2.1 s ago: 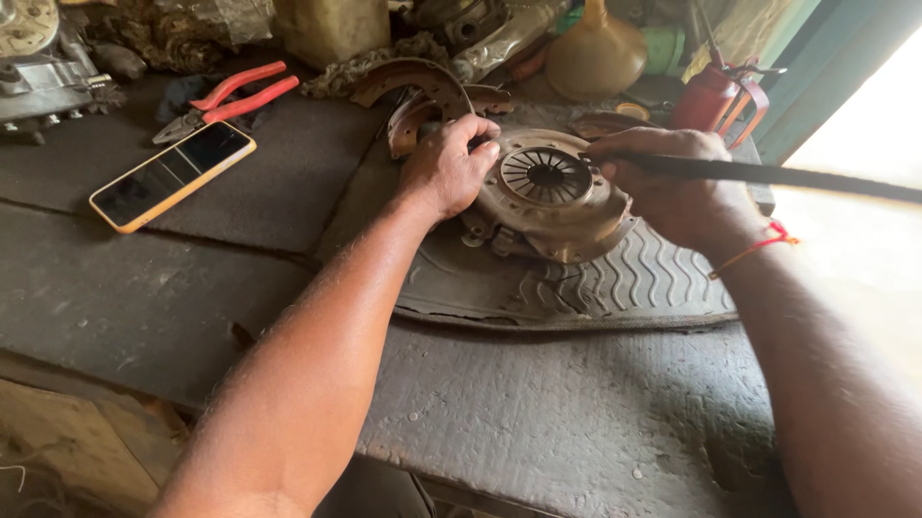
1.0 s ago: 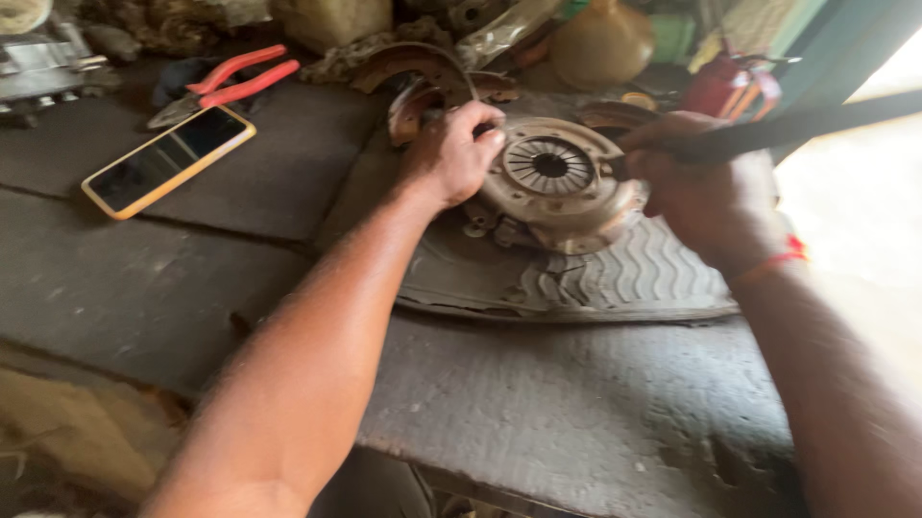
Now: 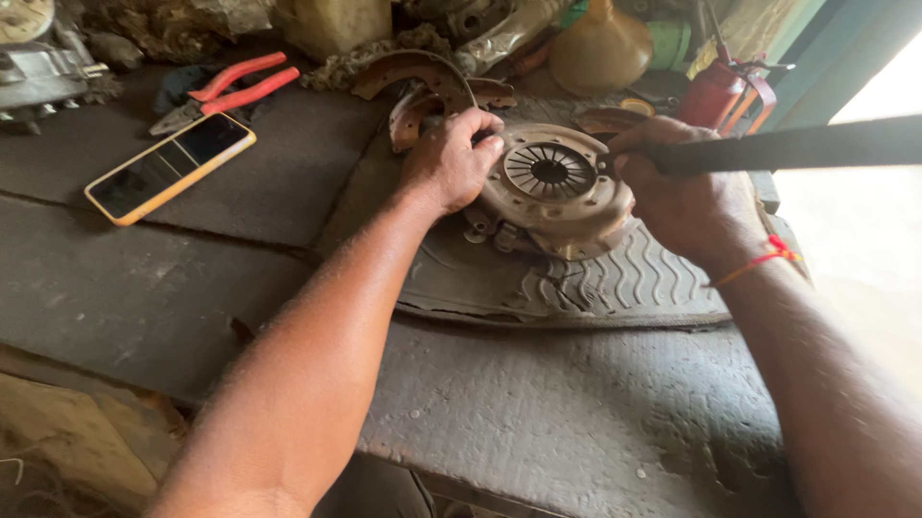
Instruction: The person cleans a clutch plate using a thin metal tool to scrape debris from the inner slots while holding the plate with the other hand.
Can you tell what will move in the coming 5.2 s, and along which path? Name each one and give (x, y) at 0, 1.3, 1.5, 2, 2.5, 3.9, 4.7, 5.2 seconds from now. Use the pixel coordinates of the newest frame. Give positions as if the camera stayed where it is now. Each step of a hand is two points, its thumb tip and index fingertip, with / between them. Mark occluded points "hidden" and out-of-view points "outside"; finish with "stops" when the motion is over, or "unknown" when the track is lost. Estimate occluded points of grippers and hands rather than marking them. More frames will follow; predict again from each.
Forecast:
long thin flat metal blade: (771, 150) (769, 150) (770, 141) (767, 148) (780, 137) (803, 122) (798, 114) (794, 184)
right hand: (626, 157)/(620, 146) (631, 161)/(624, 148) (643, 157)/(644, 137) (631, 166)/(626, 153) (664, 149)/(663, 137) (663, 136)/(656, 139) (645, 143)/(644, 134) (631, 160)/(630, 147)

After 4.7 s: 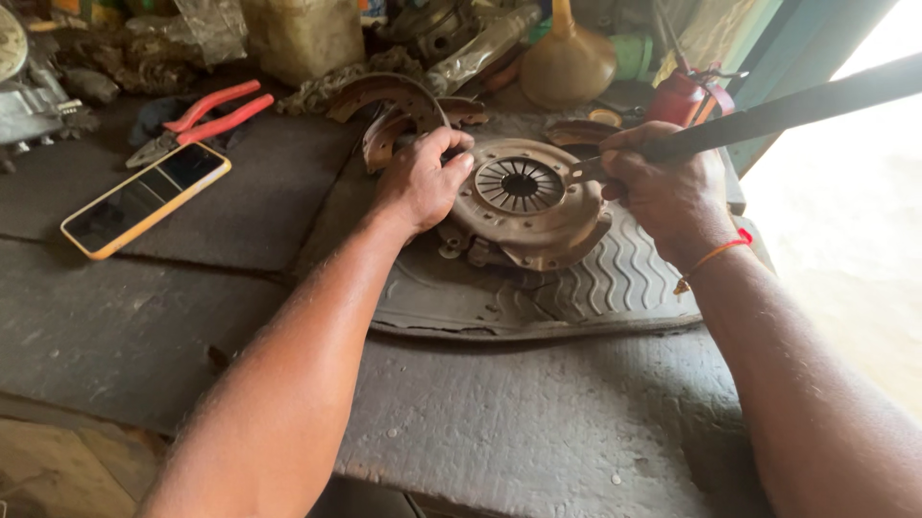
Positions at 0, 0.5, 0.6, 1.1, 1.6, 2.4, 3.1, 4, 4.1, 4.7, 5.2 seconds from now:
long thin flat metal blade: (749, 124) (750, 190) (743, 170) (754, 166) (729, 137) (718, 137) (708, 151) (737, 143) (738, 148) (729, 154) (689, 122)
right hand: (611, 155)/(610, 146) (598, 172)/(596, 160) (602, 165)/(601, 153) (608, 169)/(608, 154) (593, 174)/(589, 164) (592, 184)/(591, 176) (588, 189)/(585, 182) (630, 147)/(624, 143) (621, 150)/(620, 147) (582, 173)/(607, 182) (565, 180)/(588, 190)

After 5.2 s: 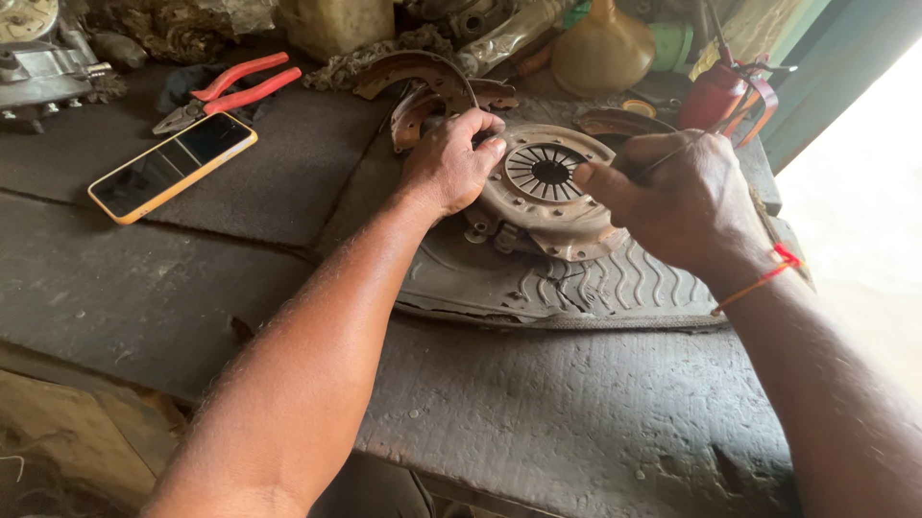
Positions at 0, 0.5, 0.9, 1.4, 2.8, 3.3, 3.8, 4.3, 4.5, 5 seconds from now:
long thin flat metal blade: (735, 114) (765, 96) (752, 123) (725, 136) (732, 138) (742, 139) (729, 147) (739, 151) (728, 122) (713, 120)
right hand: (597, 170)/(620, 182) (607, 152)/(635, 155) (592, 168)/(619, 183) (584, 175)/(610, 197) (547, 188)/(567, 209) (583, 163)/(605, 192) (562, 168)/(580, 192) (548, 175)/(571, 202) (586, 143)/(608, 168) (658, 167)/(658, 176)

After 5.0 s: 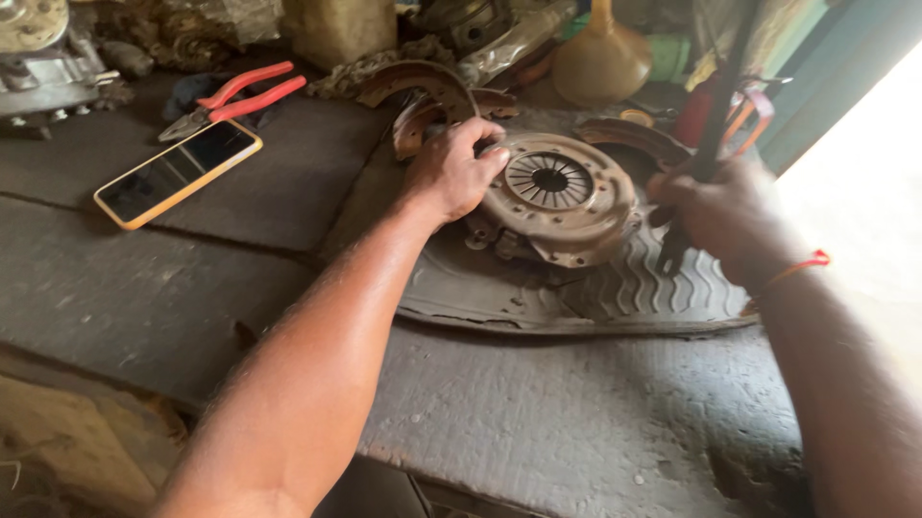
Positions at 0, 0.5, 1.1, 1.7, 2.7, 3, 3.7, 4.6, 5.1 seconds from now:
round metal clutch pressure plate: (552, 191) (551, 189) (563, 195) stops
long thin flat metal blade: (713, 129) (726, 131) (725, 129) (772, 100) (732, 102) (724, 106) (695, 92) (701, 119) (694, 111)
left hand: (507, 151)/(498, 134) (492, 116)/(480, 144) (505, 141)/(481, 155) (531, 222)/(512, 142) (523, 253)/(515, 137) (520, 243)/(511, 138) stops
right hand: (660, 175)/(660, 184) (678, 163)/(656, 169) (689, 166)/(665, 171) (743, 96)/(699, 135) (659, 127)/(654, 141) (651, 134)/(654, 145) (606, 149)/(610, 159) (597, 173)/(600, 180) (585, 184)/(606, 199)

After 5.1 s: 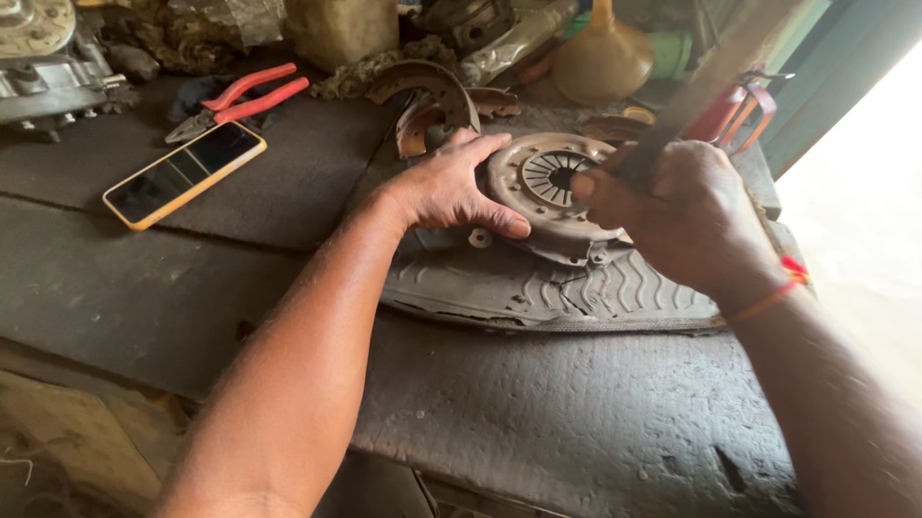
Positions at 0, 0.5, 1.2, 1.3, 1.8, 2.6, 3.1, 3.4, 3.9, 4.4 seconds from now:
long thin flat metal blade: (684, 108) (669, 120) (705, 119) (691, 111) (687, 123) (677, 127) (685, 119) (692, 170) (668, 190) (744, 153)
right hand: (577, 182)/(599, 198) (572, 181)/(599, 206) (562, 176)/(563, 189) (565, 174)/(568, 192) (599, 146)/(588, 162) (566, 180)/(575, 173) (555, 179)/(557, 165) (555, 206)/(551, 194) (565, 218)/(553, 199) (613, 205)/(604, 191)

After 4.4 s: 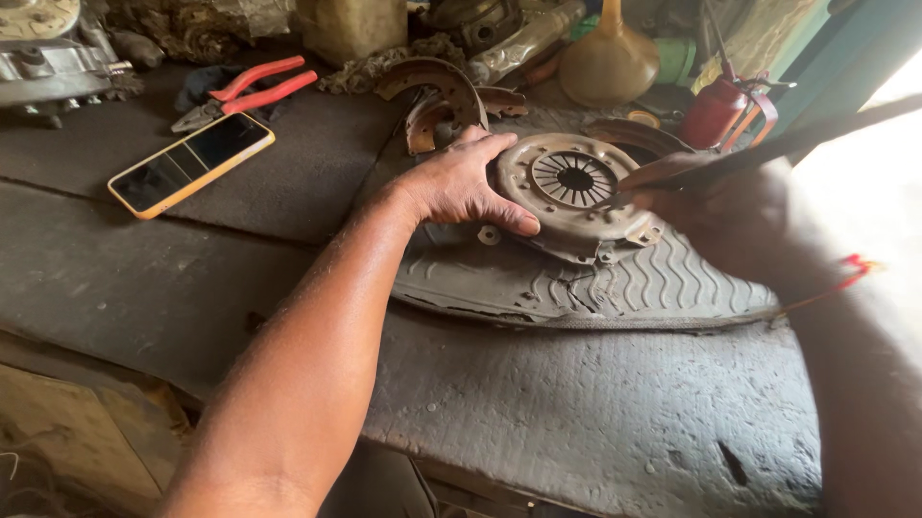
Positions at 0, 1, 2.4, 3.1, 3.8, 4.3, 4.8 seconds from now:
long thin flat metal blade: (764, 151) (734, 106) (725, 109) (726, 122) (716, 129) (676, 127) (675, 114)
right hand: (631, 200)/(622, 186) (662, 161)/(653, 179) (676, 169)/(646, 150) (672, 165)/(650, 145) (651, 170)/(633, 166) (614, 187)/(604, 178) (618, 150)/(608, 158)

